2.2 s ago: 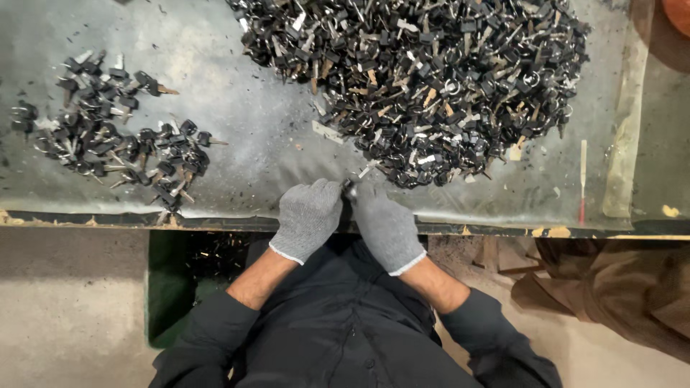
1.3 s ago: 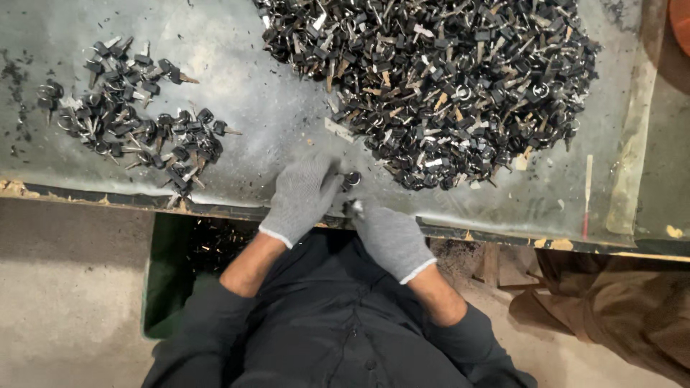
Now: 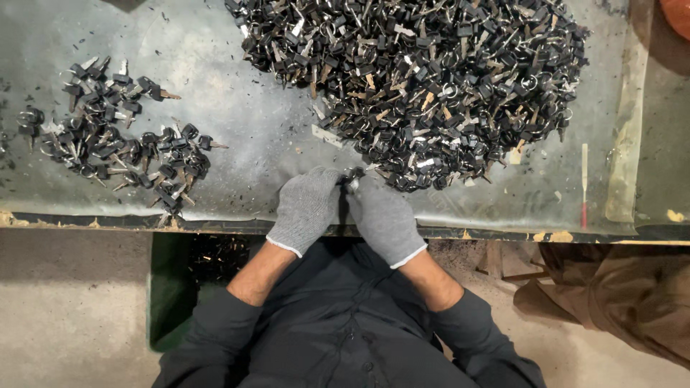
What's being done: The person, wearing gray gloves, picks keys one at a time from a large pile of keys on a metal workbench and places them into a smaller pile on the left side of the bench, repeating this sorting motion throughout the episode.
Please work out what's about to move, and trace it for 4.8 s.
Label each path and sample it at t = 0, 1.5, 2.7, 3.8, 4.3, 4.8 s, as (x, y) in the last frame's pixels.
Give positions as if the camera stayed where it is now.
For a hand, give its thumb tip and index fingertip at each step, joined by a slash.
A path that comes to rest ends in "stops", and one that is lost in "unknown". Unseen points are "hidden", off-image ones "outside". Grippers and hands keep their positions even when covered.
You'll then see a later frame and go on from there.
black-headed keys on a ring: (353, 176) (346, 170) (230, 160) (224, 161) stops
small metal blade tool: (353, 185) (364, 171) (361, 189) (355, 189) (357, 190) (357, 202)
left hand: (337, 189)/(341, 176) (335, 189)/(336, 170) (313, 164)/(309, 151) (341, 193)/(345, 181) (341, 198)/(345, 190) (338, 196)/(343, 171)
right hand: (352, 199)/(366, 188) (352, 186)/(359, 152) (360, 201)/(368, 178) (354, 201)/(369, 169) (366, 203)/(372, 168) (361, 209)/(368, 170)

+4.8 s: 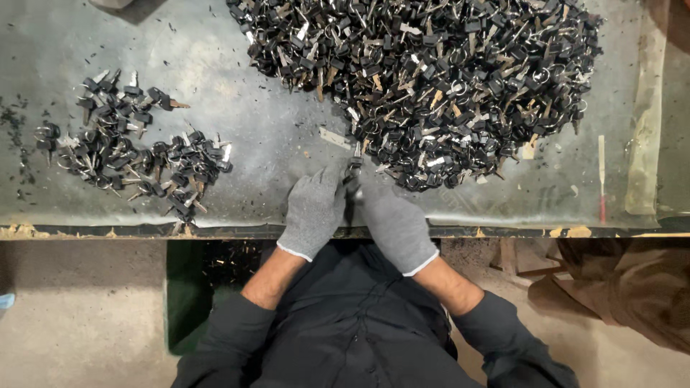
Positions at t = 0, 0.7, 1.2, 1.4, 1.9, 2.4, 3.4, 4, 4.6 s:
black-headed keys on a ring: (353, 172) (357, 185) (357, 185) (357, 184) (355, 186) (356, 182) (357, 181) (354, 179) (354, 171)
small metal blade tool: (359, 195) (362, 197) (362, 189) (364, 194) (365, 192) (358, 196) (355, 196) (385, 181) (360, 188)
left hand: (340, 190)/(344, 165) (343, 196)/(340, 189) (343, 198)/(340, 197) (343, 204)/(340, 198) (343, 205)/(340, 203) (344, 204)/(339, 202) (346, 203)/(338, 200) (343, 197)/(336, 193) (344, 188)/(341, 175)
right hand: (363, 202)/(368, 162) (366, 207)/(378, 198) (364, 197)/(376, 190) (366, 204)/(375, 190) (354, 210)/(366, 203) (358, 209)/(370, 199) (355, 208)/(368, 201) (380, 194)/(398, 190) (355, 204)/(363, 177)

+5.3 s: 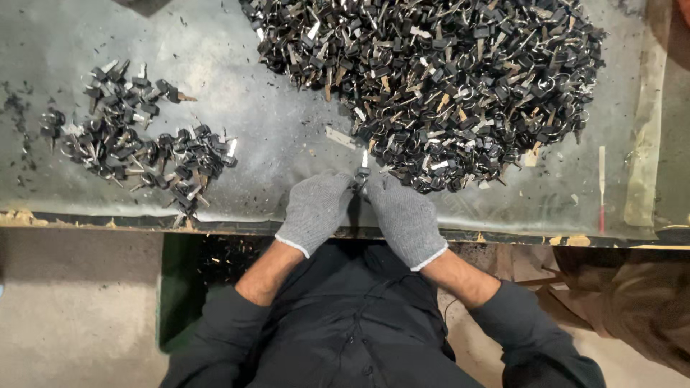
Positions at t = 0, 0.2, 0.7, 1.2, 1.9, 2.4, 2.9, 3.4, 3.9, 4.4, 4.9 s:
black-headed keys on a ring: (361, 176) (361, 176) (362, 181) (363, 182) (358, 177) (357, 193) (359, 187) (284, 177) (237, 162) stops
black-headed keys on a ring: hidden hidden hidden hidden hidden hidden hidden hidden hidden (340, 177) (357, 187)
small metal blade tool: (365, 190) (366, 190) (367, 191) (368, 194) (358, 196) (368, 202) (365, 196) (368, 199) (381, 201) (367, 198) (371, 204)
left hand: (349, 192)/(346, 186) (349, 190)/(347, 187) (348, 199)/(350, 187) (348, 198)/(349, 191) (342, 201)/(353, 177) (347, 200)/(344, 197) (348, 204)/(345, 202) (306, 184)/(301, 182) (345, 171)/(350, 156) (348, 180)/(330, 171) (356, 201)/(351, 176)
right hand: (381, 195)/(377, 162) (369, 196)/(379, 172) (368, 205)/(378, 191) (368, 200)/(375, 191) (366, 207)/(372, 192) (367, 215)/(376, 195) (371, 205)/(384, 192) (366, 213)/(375, 198) (371, 213)/(383, 186) (360, 209)/(370, 179) (366, 220)/(380, 196)

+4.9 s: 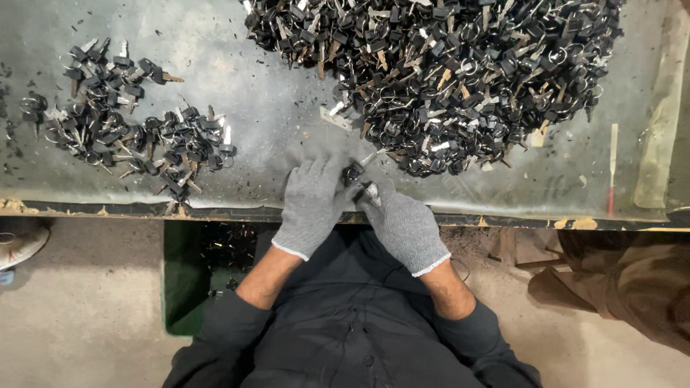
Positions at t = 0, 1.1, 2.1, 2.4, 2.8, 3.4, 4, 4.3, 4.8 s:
black-headed keys on a ring: (355, 171) (355, 163) (357, 157) (352, 167) (349, 158) (353, 163) (356, 171) (351, 179) (351, 165)
small metal blade tool: (370, 190) (359, 178) (364, 174) (358, 172) (363, 172) (368, 170) (353, 180) (360, 194) (362, 179)
left hand: (355, 187)/(349, 160) (340, 183)/(335, 175) (339, 176)/(342, 164) (339, 182)/(344, 169) (333, 179)/(339, 153) (341, 183)/(334, 172) (337, 189)/(347, 166) (342, 187)/(342, 169) (335, 194)/(343, 172)
right hand: (365, 206)/(380, 181) (352, 189)/(363, 175) (364, 186)/(372, 178) (362, 181)/(369, 175) (364, 179)/(369, 172) (361, 179)/(373, 169) (359, 190)/(368, 185) (361, 200)/(369, 177) (358, 190)/(367, 180)

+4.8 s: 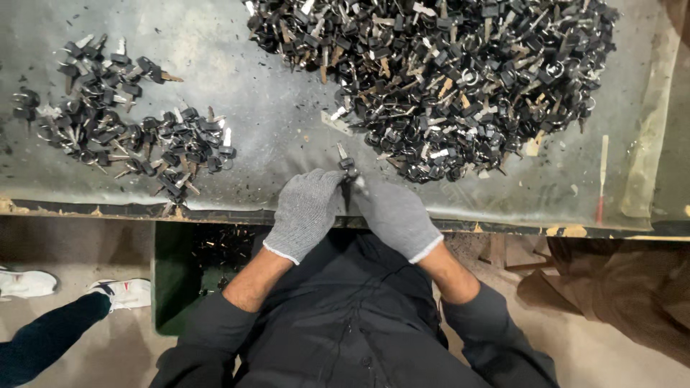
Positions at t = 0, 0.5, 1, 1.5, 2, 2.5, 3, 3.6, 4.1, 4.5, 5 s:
black-headed keys on a ring: (348, 169) (347, 166) (353, 162) (350, 162) (351, 166) (351, 168) (344, 154) (355, 169) (299, 156) (225, 125) (225, 125)
left hand: (332, 198)/(341, 176) (341, 188)/(341, 172) (344, 176)/(337, 160) (334, 178)/(336, 167) (336, 180)/(339, 170) (337, 181)/(340, 171) (334, 179)/(345, 157) (337, 188)/(334, 187) (296, 160)/(293, 161) outside (362, 239)/(375, 252)
right hand: (355, 194)/(365, 184) (362, 199)/(371, 181) (362, 194)/(371, 184) (353, 193)/(364, 179) (359, 184)/(369, 172) (363, 184)/(370, 171) (354, 186)/(360, 170) (358, 187)/(366, 182) (358, 187)/(366, 174) (362, 184)/(375, 169) (362, 188)/(376, 167)

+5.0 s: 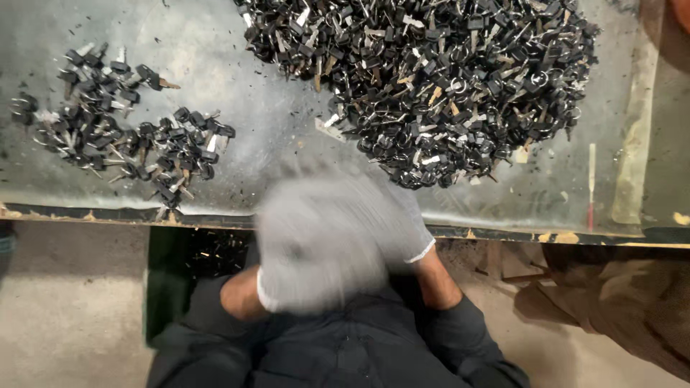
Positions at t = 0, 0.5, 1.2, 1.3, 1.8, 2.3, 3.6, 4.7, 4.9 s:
black-headed keys on a ring: hidden (348, 154) (356, 164) (360, 165) (349, 171) (348, 174) (351, 172) (340, 166) (339, 168)
small metal blade tool: (362, 184) (368, 191) (361, 200) (364, 200) (363, 192) (353, 188) (358, 183) (345, 187) (358, 173)
left hand: (351, 236)/(364, 249) (335, 164)/(336, 158) (355, 178)/(347, 159) (362, 178)/(357, 154) (339, 190)/(336, 177) (336, 193)/(337, 180) (332, 186)/(336, 167) (331, 193)/(340, 176) (327, 189)/(330, 163)
right hand: (356, 196)/(369, 175) (358, 203)/(369, 182) (358, 217)/(368, 201) (364, 214)/(376, 188) (356, 207)/(370, 190) (350, 203)/(355, 192) (357, 196)/(366, 159) (352, 199)/(360, 181) (346, 187)/(356, 174)

